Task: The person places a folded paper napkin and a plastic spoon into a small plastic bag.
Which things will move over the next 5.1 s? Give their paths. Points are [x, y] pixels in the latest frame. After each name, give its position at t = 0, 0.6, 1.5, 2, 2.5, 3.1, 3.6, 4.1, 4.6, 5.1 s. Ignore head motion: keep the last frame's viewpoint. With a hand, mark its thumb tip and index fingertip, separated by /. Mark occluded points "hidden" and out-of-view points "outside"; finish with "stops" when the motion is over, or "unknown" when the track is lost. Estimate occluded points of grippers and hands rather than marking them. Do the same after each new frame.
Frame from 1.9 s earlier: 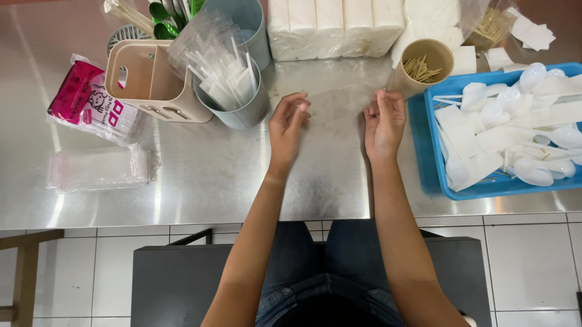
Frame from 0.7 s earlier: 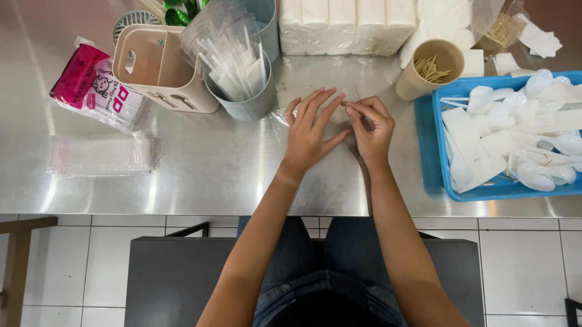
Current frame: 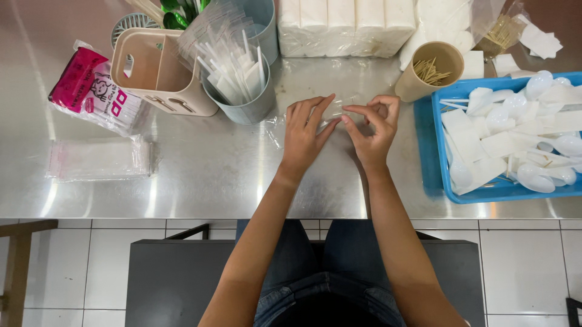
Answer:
folded white paper napkin: [507, 143] [507, 143] [507, 143] [527, 131] [380, 140] [379, 84] [368, 90] [356, 98] [357, 103] [355, 97]
right hand: [342, 112]/[347, 107] [384, 119]/[370, 117] [503, 160]/[506, 140] [558, 143]/[560, 129] [394, 131]/[394, 118] [366, 93]/[421, 63] [357, 94]/[384, 71] [353, 98]/[364, 87] [353, 100]/[364, 84] [345, 101]/[354, 91]

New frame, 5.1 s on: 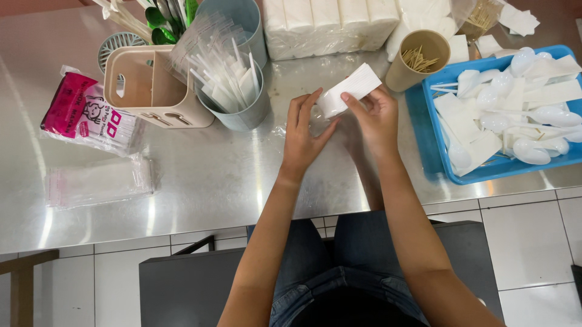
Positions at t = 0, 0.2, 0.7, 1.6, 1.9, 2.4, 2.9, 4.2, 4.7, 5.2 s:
small clear plastic bag: [309, 116] [308, 115] [308, 112] [301, 81] [309, 76] [313, 74] [310, 83] [306, 92] [307, 94] [318, 105]
folded white paper napkin: [348, 91] [347, 95] [346, 100] [340, 103] [334, 102] [340, 102] [334, 101] [330, 105] [324, 104] [320, 102]
left hand: [339, 118]/[320, 90] [338, 119]/[320, 89] [344, 121]/[321, 93] [324, 100]/[326, 101] [326, 103]/[329, 105] [336, 105]/[339, 109] [331, 101]/[335, 104] [311, 90]/[321, 79] [314, 88]/[329, 87] [323, 89]/[334, 88]
right hand: [340, 96]/[347, 85] [344, 99]/[350, 93] [344, 99]/[348, 98] [343, 107]/[347, 108] [338, 110]/[340, 109] [344, 107]/[370, 103] [345, 108]/[360, 92] [335, 113]/[352, 94] [336, 113]/[353, 97] [334, 114]/[348, 98]

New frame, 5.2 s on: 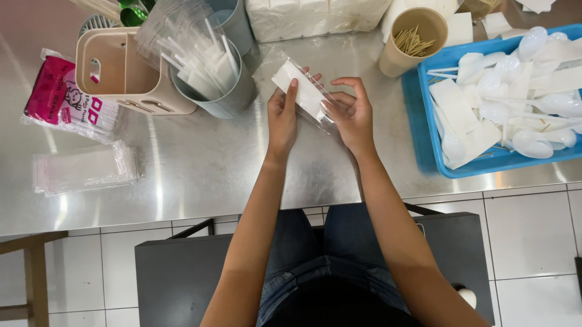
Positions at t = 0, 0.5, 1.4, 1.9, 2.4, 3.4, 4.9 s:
small clear plastic bag: [299, 92] [302, 93] [289, 103] [292, 103] [296, 104] [297, 101] [294, 97]
folded white paper napkin: [301, 89] [295, 88] [280, 96] [283, 95] [283, 94] [287, 89] [283, 86]
left hand: [301, 75]/[314, 74] [298, 80]/[313, 67] [285, 80]/[299, 74] [273, 79]/[298, 78] [271, 79]/[295, 67] [309, 89]/[303, 69] [295, 81]/[301, 70]
right hand: [319, 102]/[333, 84] [316, 106]/[329, 88] [309, 109]/[306, 101] [310, 108]/[309, 99] [311, 106]/[311, 97] [318, 101]/[316, 91] [528, 123]/[529, 107]

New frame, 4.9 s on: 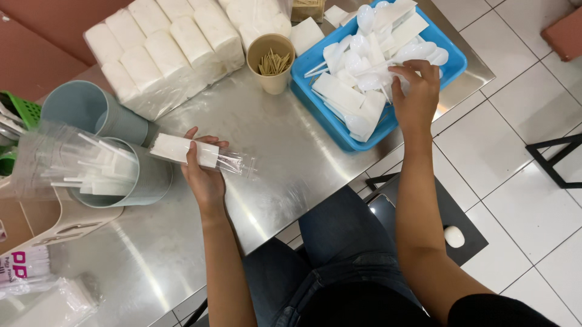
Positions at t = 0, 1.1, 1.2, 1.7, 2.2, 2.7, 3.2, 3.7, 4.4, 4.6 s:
small clear plastic bag: [202, 154] [203, 152] [203, 152] [202, 150] [206, 153] [199, 150] [200, 142] stops
folded white paper napkin: [185, 151] [186, 150] [186, 149] [188, 148] [190, 148] [183, 148] [191, 134] [179, 138] [185, 134] [179, 136]
white plastic spoon: [406, 77] [292, 146] [283, 153] [263, 161] [238, 158] [229, 153] [238, 149] [222, 152] [211, 149] [202, 148]
left hand: [193, 143]/[196, 129] [191, 142]/[191, 128] [192, 142]/[192, 127] [194, 141]/[193, 125] [196, 141]/[193, 125] [197, 141]/[190, 123] [212, 143]/[213, 138] [196, 137]/[196, 131] [206, 139]/[201, 131] [197, 139]/[195, 131]
right hand: [398, 79]/[390, 67] [301, 148]/[290, 144] [294, 153]/[282, 150] [272, 162]/[265, 158] [252, 161]/[244, 157] [239, 155]/[233, 151] [240, 153]/[244, 155] [241, 159]/[242, 161] [236, 163]/[240, 163] [235, 163]/[237, 165]

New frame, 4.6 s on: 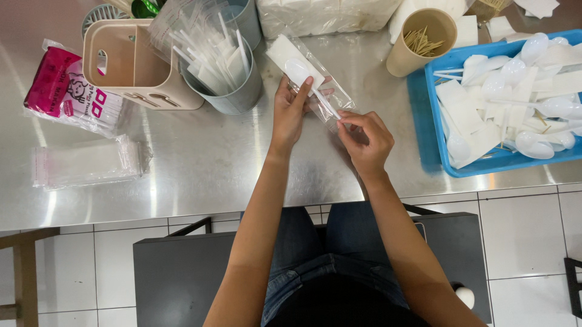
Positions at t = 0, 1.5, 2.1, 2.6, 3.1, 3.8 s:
folded white paper napkin: [295, 64] [310, 70] [301, 70] stops
left hand: [311, 77]/[309, 68] [334, 90]/[328, 76] [314, 77]/[318, 78] [310, 77]/[314, 76] [308, 78]/[312, 76] [305, 79]/[309, 77]
right hand: [336, 119]/[338, 121] [339, 119]/[338, 117] [332, 122]/[331, 123] [429, 116]/[430, 118] [560, 125]/[569, 120] [547, 126]/[550, 126]

